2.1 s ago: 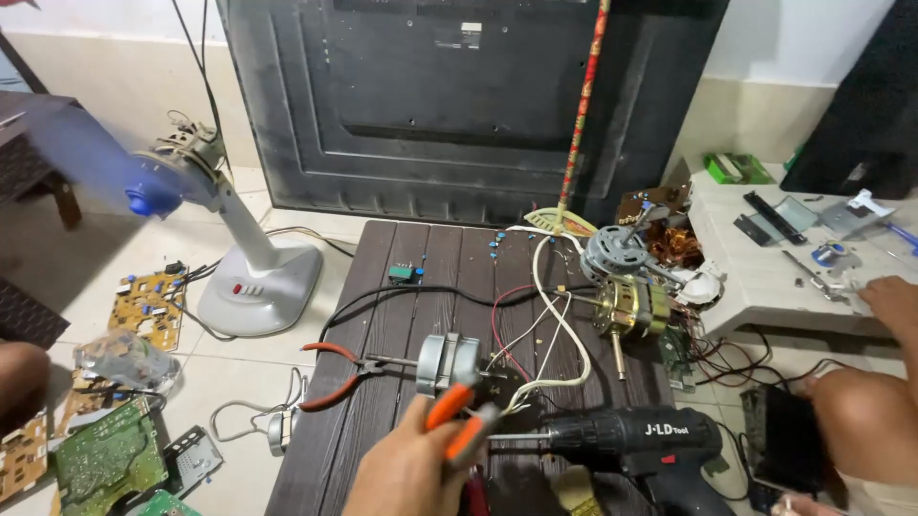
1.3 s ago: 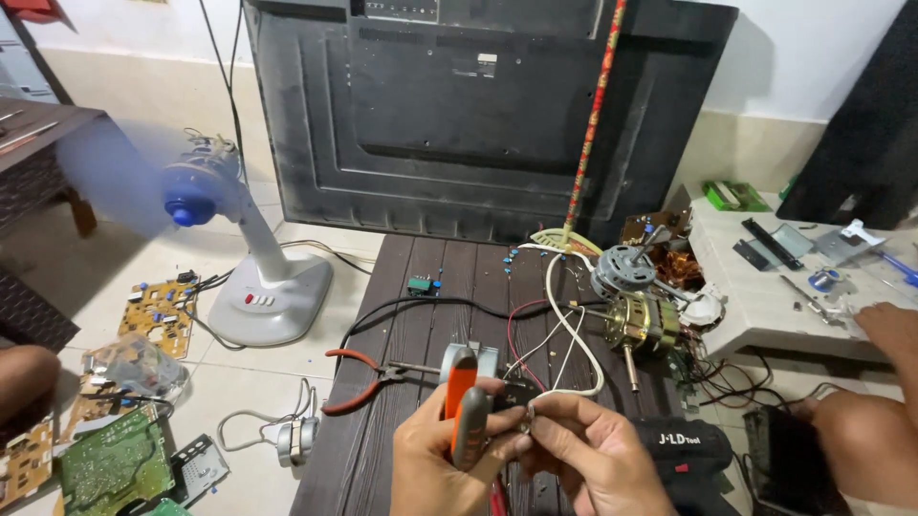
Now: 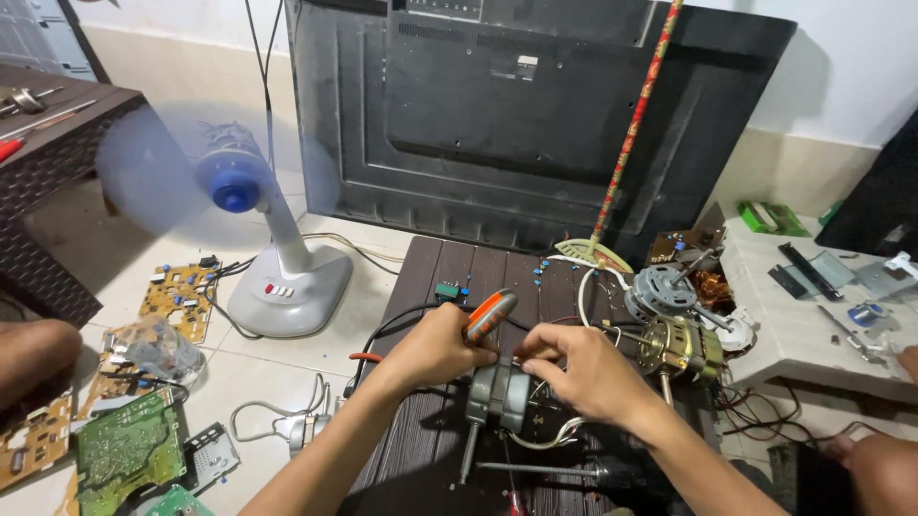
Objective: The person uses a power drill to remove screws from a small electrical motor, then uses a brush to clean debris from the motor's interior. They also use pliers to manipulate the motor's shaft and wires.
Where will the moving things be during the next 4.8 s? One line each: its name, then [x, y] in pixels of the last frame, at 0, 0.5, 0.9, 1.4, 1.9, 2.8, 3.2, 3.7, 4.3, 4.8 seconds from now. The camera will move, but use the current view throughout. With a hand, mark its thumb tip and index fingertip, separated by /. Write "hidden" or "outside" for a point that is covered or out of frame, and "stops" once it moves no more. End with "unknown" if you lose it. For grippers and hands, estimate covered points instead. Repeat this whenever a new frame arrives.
orange and grey combination pliers: [485, 318] [474, 318] [475, 316] [466, 317] [468, 323] [464, 321] [463, 325] [471, 331] stops
black cordless drill: [663, 479] [663, 479] [663, 479] [663, 479] [663, 479] [663, 479] [663, 479] [702, 497] [720, 503] [767, 460]
right hand: [531, 371]/[517, 358] [524, 363]/[520, 356] [520, 364]/[517, 359] [512, 361]/[510, 354] [511, 366]/[512, 362] [512, 362]/[512, 364] [551, 374]/[554, 356] outside/[758, 473] outside/[754, 454] [723, 474]/[811, 429]

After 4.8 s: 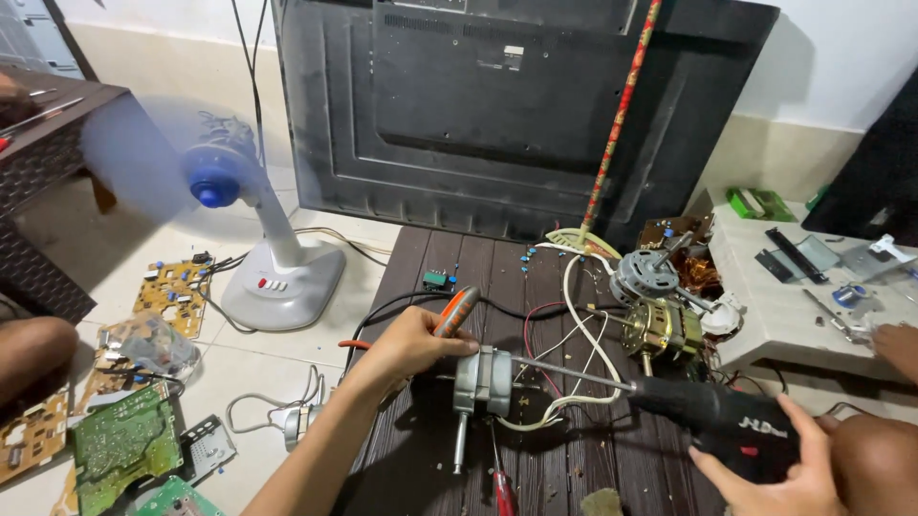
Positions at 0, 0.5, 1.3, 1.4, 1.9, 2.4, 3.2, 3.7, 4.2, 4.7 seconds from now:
black cordless drill: [732, 426] [719, 407] [721, 404] [723, 404] [732, 410] [748, 422] [752, 421] [733, 412] [729, 414] [723, 411]
right hand: [696, 445]/[779, 400] [689, 432]/[767, 379] [693, 430]/[771, 377] [694, 431]/[771, 375] [703, 428]/[792, 379] [707, 448]/[821, 414] [819, 440]/[748, 419] [703, 442]/[787, 381] [700, 445]/[777, 385] [696, 441]/[774, 382]

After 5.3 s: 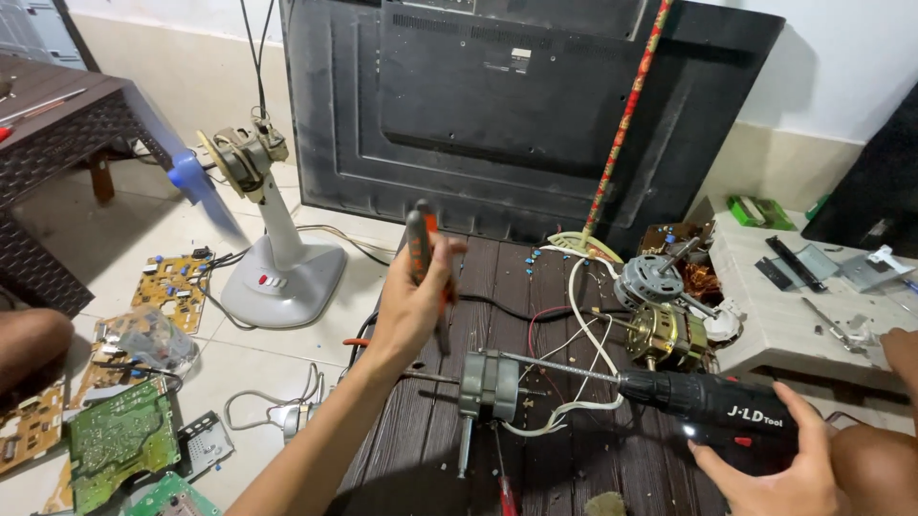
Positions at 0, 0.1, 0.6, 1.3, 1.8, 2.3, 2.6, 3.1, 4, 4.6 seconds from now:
orange and grey combination pliers: [429, 269] [435, 262] [455, 274] [470, 280] [471, 282] [482, 280] [482, 281] [484, 266] [482, 261] [488, 258]
left hand: [447, 244]/[464, 258] [446, 236]/[467, 245] [467, 262]/[478, 215] [483, 263]/[509, 231] [485, 265]/[514, 239] [493, 274]/[524, 257] [494, 277]/[525, 259] [498, 274]/[514, 279] stops

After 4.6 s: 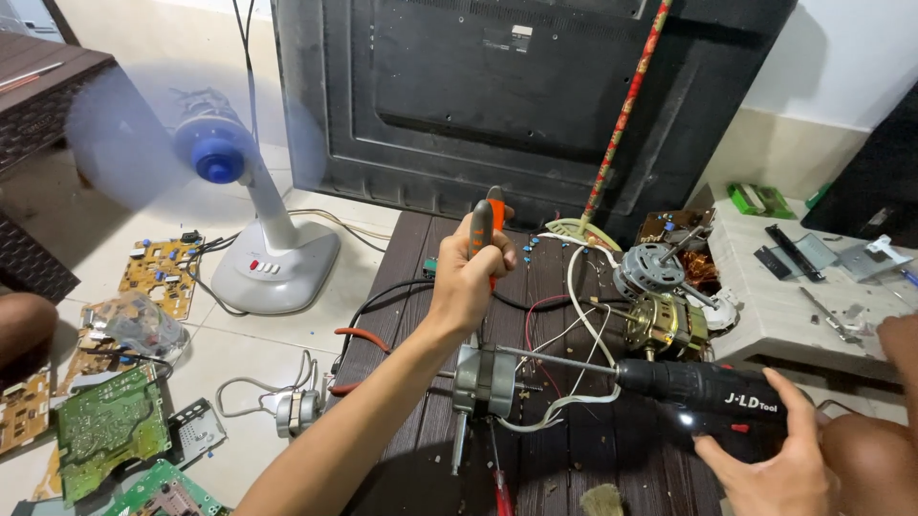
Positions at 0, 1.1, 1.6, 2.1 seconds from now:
orange and grey combination pliers: [486, 247] [429, 230] [480, 239] [502, 275]
black cordless drill: [724, 401] [798, 451] [768, 500] hidden
left hand: [501, 263]/[508, 273] [443, 228]/[457, 217] [482, 263]/[483, 256] [512, 298]/[504, 275]
right hand: [704, 436]/[770, 373] [770, 469]/[826, 444] [745, 511]/outside unknown

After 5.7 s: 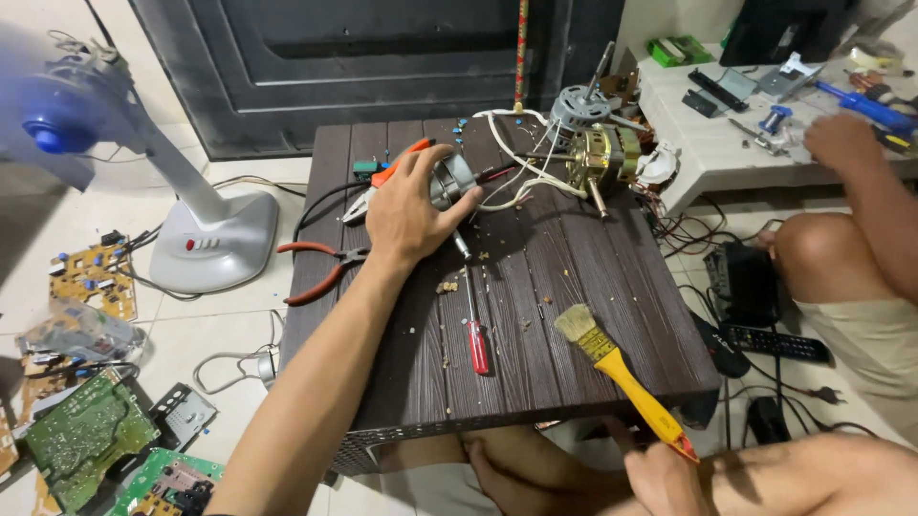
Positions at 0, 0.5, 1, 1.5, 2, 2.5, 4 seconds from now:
grey fan motor with white wires: [449, 183] [453, 178] [461, 179] [459, 183] [468, 194] [457, 196] [453, 202]
left hand: [481, 195]/[452, 149] [482, 188]/[452, 142] [477, 185]/[474, 158] [467, 235]/[479, 162] [480, 217]/[475, 161] [476, 207]/[472, 157] [464, 244]/[456, 146]

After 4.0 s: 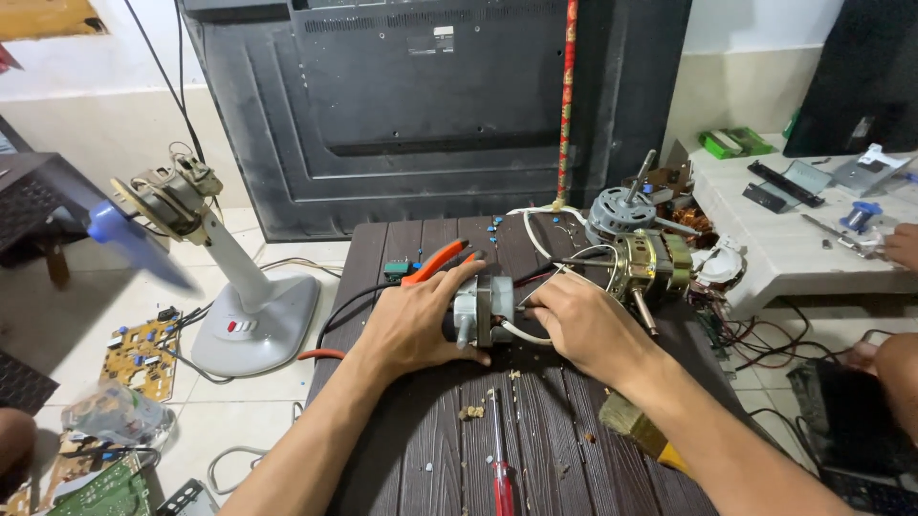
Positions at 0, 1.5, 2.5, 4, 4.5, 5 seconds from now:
grey fan motor with white wires: [482, 308] [476, 296] [471, 299] [476, 291] [467, 283] [490, 301]
yellow-handled paintbrush: [656, 443] [551, 355] [553, 215] [557, 340] [592, 392] [592, 392]
left hand: [489, 365]/[483, 257] [501, 342]/[460, 244] [490, 340]/[466, 258] [500, 337]/[463, 250] [485, 292]/[448, 267] [512, 333]/[476, 262]
right hand: [536, 311]/[536, 311] [579, 367]/[564, 332] [516, 227]/[505, 237] [528, 357]/[569, 359] [548, 364]/[573, 355] [498, 353]/[487, 265]

